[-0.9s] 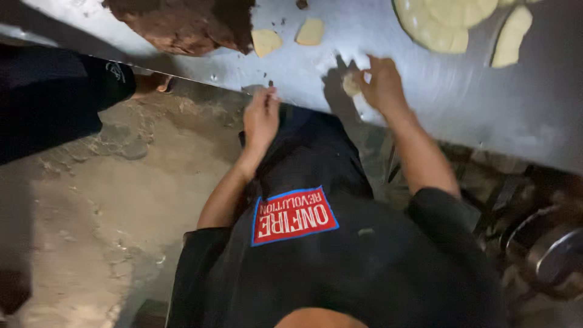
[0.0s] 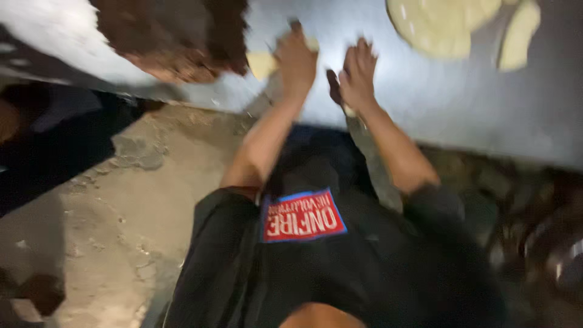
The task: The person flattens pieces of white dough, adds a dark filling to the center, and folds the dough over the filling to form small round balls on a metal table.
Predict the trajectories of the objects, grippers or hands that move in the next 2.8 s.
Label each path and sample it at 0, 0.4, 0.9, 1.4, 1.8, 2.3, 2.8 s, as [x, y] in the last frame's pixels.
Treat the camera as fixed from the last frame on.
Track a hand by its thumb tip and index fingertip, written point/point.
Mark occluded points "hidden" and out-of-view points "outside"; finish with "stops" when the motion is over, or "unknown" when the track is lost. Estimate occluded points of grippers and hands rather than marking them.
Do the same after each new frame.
white dough wedge: [308, 46] [298, 101] [179, 165] [199, 189] [208, 103] [193, 120] [202, 114]
small white dough lump: [350, 109] [353, 97] hidden hidden hidden hidden hidden
pinch of dark brown filling: hidden hidden hidden hidden hidden [241, 24] [223, 107]
left hand: [312, 47]/[298, 30] [306, 103]/[303, 86] [200, 165]/[185, 148] [187, 161]/[210, 161] [201, 110]/[221, 93] [192, 124]/[197, 115] [192, 117]/[209, 96]
right hand: [336, 69]/[349, 43] [342, 93]/[340, 83] [215, 158]/[199, 138] [204, 177]/[216, 165] [243, 135]/[223, 127] [249, 31]/[236, 16] [232, 105]/[225, 95]

